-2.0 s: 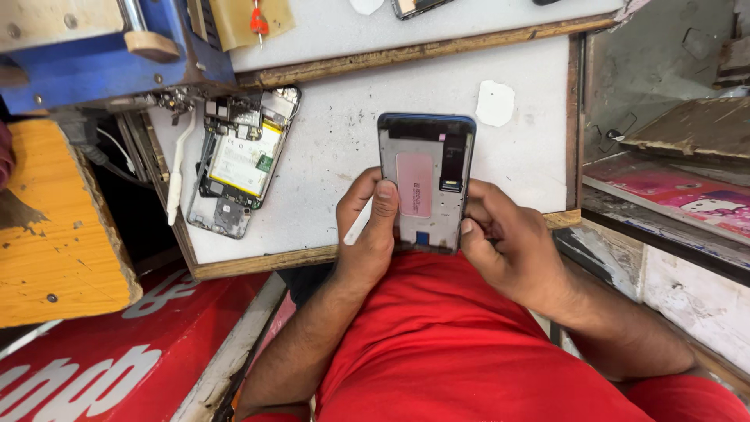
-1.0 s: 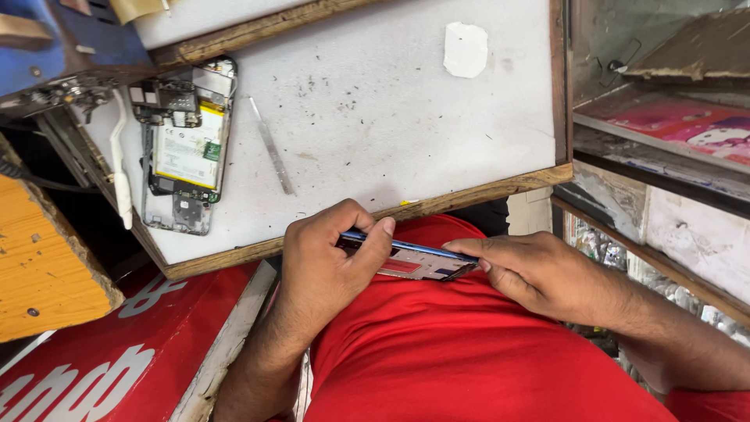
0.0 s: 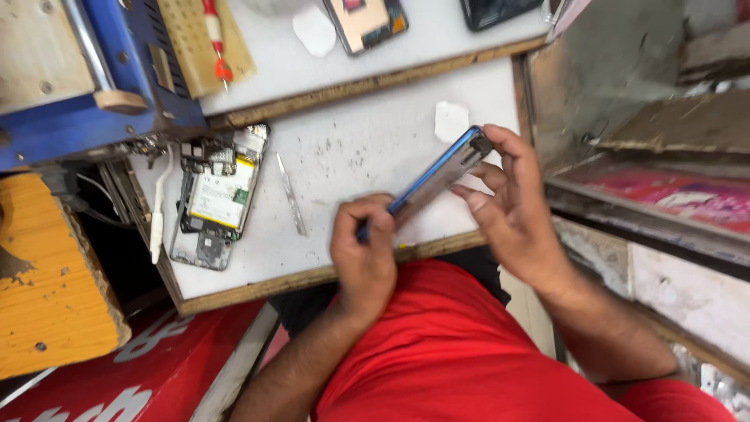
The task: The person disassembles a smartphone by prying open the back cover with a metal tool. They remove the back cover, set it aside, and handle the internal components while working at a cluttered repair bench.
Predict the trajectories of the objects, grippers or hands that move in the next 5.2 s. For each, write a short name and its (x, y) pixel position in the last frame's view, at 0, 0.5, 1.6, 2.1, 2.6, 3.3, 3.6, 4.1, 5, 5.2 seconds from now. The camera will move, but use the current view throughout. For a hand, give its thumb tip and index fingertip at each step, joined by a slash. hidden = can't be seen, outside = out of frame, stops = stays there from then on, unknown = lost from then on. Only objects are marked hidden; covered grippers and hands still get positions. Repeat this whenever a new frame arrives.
smartphone chassis with circuit board: (434, 185) (444, 253) (453, 248) (454, 242) (450, 273) (453, 271) (462, 261) (472, 244) (476, 252) (477, 248)
blue phone back cover: (424, 178) (435, 254) (451, 237) (453, 237) (448, 273) (451, 270) (460, 260) (465, 242) (471, 249) (473, 245)
flat metal pry tool: (291, 195) (291, 195) (291, 195) (291, 195) (291, 195) (370, 254) (438, 262) (459, 255) stops
left hand: (386, 210)/(383, 210) (426, 266)/(433, 227) (442, 282)/(437, 244) (446, 284)/(437, 248) (312, 190)/(289, 169) (367, 264)/(370, 251) (425, 287)/(421, 275) (451, 274)/(441, 287) (458, 283)/(461, 266) (457, 287)/(464, 270)
right hand: (472, 198)/(488, 138) (441, 253)/(459, 200) (463, 247)/(461, 226) (446, 253)/(464, 231) (466, 240)/(475, 218) (497, 214)/(483, 219) (504, 208)/(489, 211) (502, 211)/(489, 209) (506, 225)/(496, 222) (505, 224)/(497, 222)

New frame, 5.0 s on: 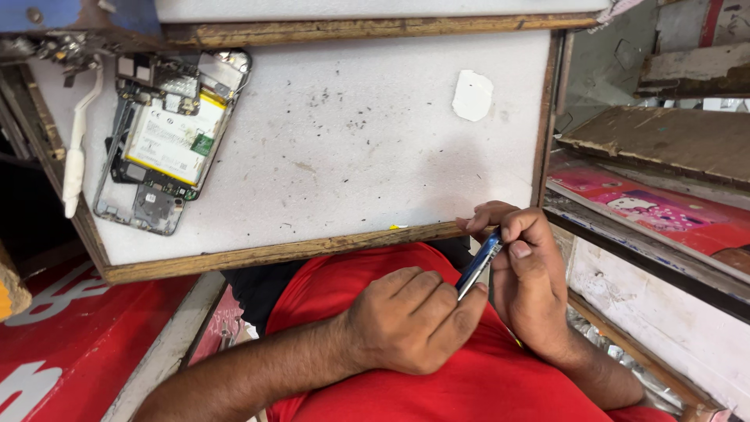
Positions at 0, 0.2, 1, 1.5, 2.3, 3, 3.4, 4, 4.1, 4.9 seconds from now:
smartphone chassis with circuit board: (480, 265) (482, 261) (467, 281) (476, 264) (484, 252) (481, 257) (479, 255) (470, 281) (473, 279) (448, 177)
blue phone back cover: (476, 261) (478, 258) (465, 279) (474, 261) (481, 248) (479, 254) (479, 250) (467, 279) (470, 278) (446, 169)
flat metal pry tool: (472, 278) (475, 273) (447, 283) (470, 290) (456, 302) (448, 305) (454, 270) (404, 256) (400, 235) (435, 214)
left hand: (468, 299)/(475, 283) (464, 303)/(476, 286) (418, 303)/(424, 292) (439, 309)/(459, 298) (473, 289)/(469, 273) (460, 307)/(457, 287) (462, 291)/(456, 264) (412, 248)/(411, 256) (405, 255)/(399, 266) (416, 224)/(417, 166)
right hand: (516, 242)/(505, 237) (516, 241)/(506, 237) (498, 233)/(505, 225) (505, 239)/(508, 230) (502, 238)/(502, 231) (501, 242)/(502, 232) (487, 249)/(496, 244) (508, 241)/(515, 238) (511, 240)/(518, 232) (388, 234)/(491, 213)

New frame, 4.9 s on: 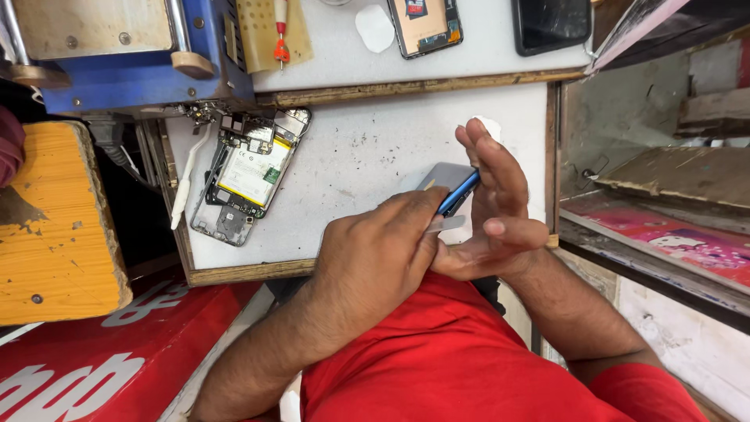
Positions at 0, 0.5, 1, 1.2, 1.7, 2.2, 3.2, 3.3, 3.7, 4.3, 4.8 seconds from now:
smartphone chassis with circuit board: (457, 199) (451, 200) (449, 202) (447, 201) (419, 214) (440, 290) (451, 273) (450, 228) (435, 197) (423, 216) (430, 213)
blue phone back cover: (455, 193) (450, 194) (447, 196) (446, 196) (419, 196) (442, 272) (449, 266) (443, 219) (430, 190) (415, 213) (424, 209)
flat metal pry tool: (445, 224) (431, 230) (432, 242) (429, 240) (384, 211) (410, 279) (433, 311) (436, 274) (421, 234) (374, 296) (416, 273)
left hand: (435, 237)/(434, 193) (431, 230)/(433, 194) (416, 225)/(428, 191) (412, 225)/(427, 192) (386, 209)/(400, 186) (413, 280)/(424, 253) (419, 292)/(436, 274) (410, 258)/(428, 239) (417, 220)/(416, 197) (412, 257)/(406, 238) (446, 250)/(436, 230)
right hand: (414, 245)/(482, 219) (453, 206)/(444, 153) (445, 213)/(441, 152) (444, 212)/(441, 151) (454, 200)/(431, 179) (476, 280)/(455, 261) (471, 272)/(456, 239) (453, 276)/(473, 210) (412, 233)/(438, 201) (400, 241)/(422, 232) (399, 244)/(434, 233)

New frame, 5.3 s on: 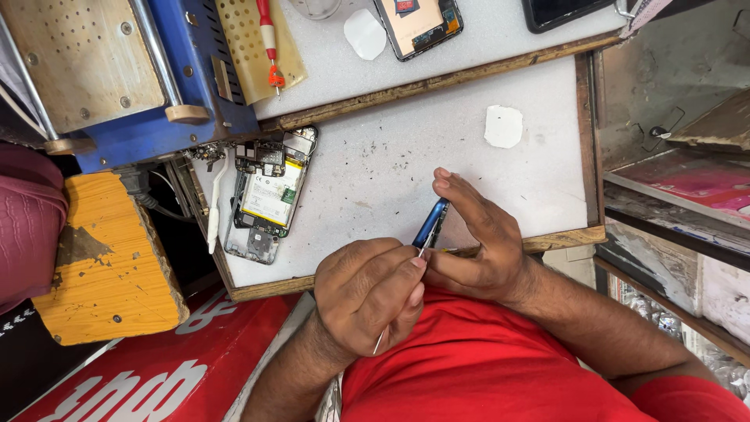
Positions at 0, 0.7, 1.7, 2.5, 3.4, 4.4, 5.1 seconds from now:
smartphone chassis with circuit board: (435, 226) (432, 223) (437, 225) (442, 241) (438, 233) (441, 229) (496, 216)
blue phone back cover: (429, 223) (424, 220) (431, 217) (432, 238) (422, 225) (419, 223) (414, 225)
flat metal pry tool: (401, 293) (408, 280) (419, 290) (321, 288) hidden hidden hidden
left hand: (423, 272)/(421, 256) (437, 271)/(431, 250) (449, 269)/(442, 250) (352, 241)/(373, 233) (430, 233)/(432, 204) (424, 226)/(430, 206) (391, 213)/(402, 185)
right hand: (405, 268)/(428, 249) (404, 267)/(429, 250) (416, 268)/(438, 262) (431, 272)/(444, 257) (421, 273)/(433, 270) (427, 277)/(432, 269) (502, 272)/(533, 231)

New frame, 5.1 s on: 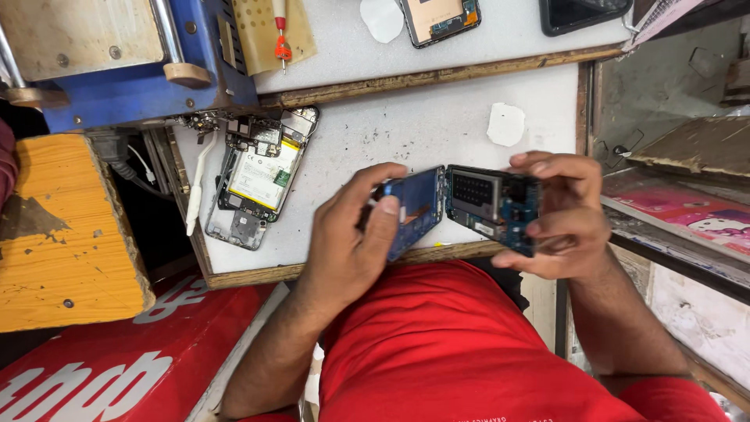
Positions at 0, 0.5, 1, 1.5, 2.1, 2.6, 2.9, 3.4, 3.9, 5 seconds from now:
smartphone chassis with circuit board: (492, 209) (512, 176) (511, 152) (488, 159) (489, 177) (425, 203) (436, 215) (483, 200) (477, 210) (488, 196)
blue phone back cover: (412, 211) (372, 198) stops
left hand: (393, 196)/(404, 169) (324, 193)/(315, 175) (309, 202)/(311, 171) (183, 144)/(173, 147) (468, 266)/(414, 185) (391, 244)/(438, 189) (369, 232)/(452, 218) (421, 212)/(423, 203) (435, 180)/(429, 179) (442, 189)/(445, 192)
right hand: (493, 265)/(529, 224) (566, 196)/(621, 134) (568, 123)/(576, 85) (530, 121)/(523, 83) (544, 165)/(550, 119) (545, 171)/(557, 111) (529, 178)/(531, 127) (471, 205)/(442, 199) (465, 215)/(459, 225) (483, 198)/(466, 195)

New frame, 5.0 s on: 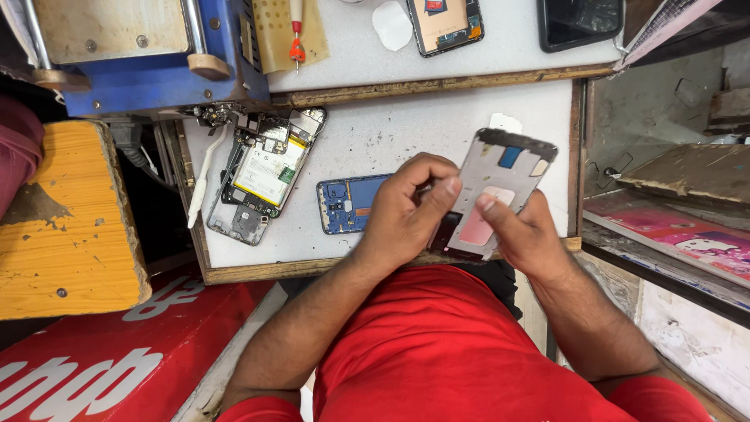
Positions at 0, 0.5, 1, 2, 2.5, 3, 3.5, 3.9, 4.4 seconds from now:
smartphone chassis with circuit board: (492, 196) (530, 188) (556, 191) (503, 204) (471, 197) (479, 197) (498, 209) (467, 199) (496, 205)
blue phone back cover: (361, 203) (361, 203) (361, 203) (379, 174) (346, 181) stops
left hand: (451, 184)/(453, 189) (477, 216)/(493, 168) (502, 178)/(491, 190) (428, 188)/(423, 155) (433, 169)/(426, 172) (429, 185)/(420, 191) (439, 181)/(437, 165) (424, 171)/(417, 172) (456, 248)/(436, 233)
right hand: (487, 199)/(470, 196) (526, 188)/(511, 169) (550, 192)/(540, 176) (496, 211)/(501, 188) (469, 210)/(481, 195) (486, 206)/(491, 186) (493, 215)/(502, 192) (471, 207)/(487, 203) (488, 209)/(488, 191)

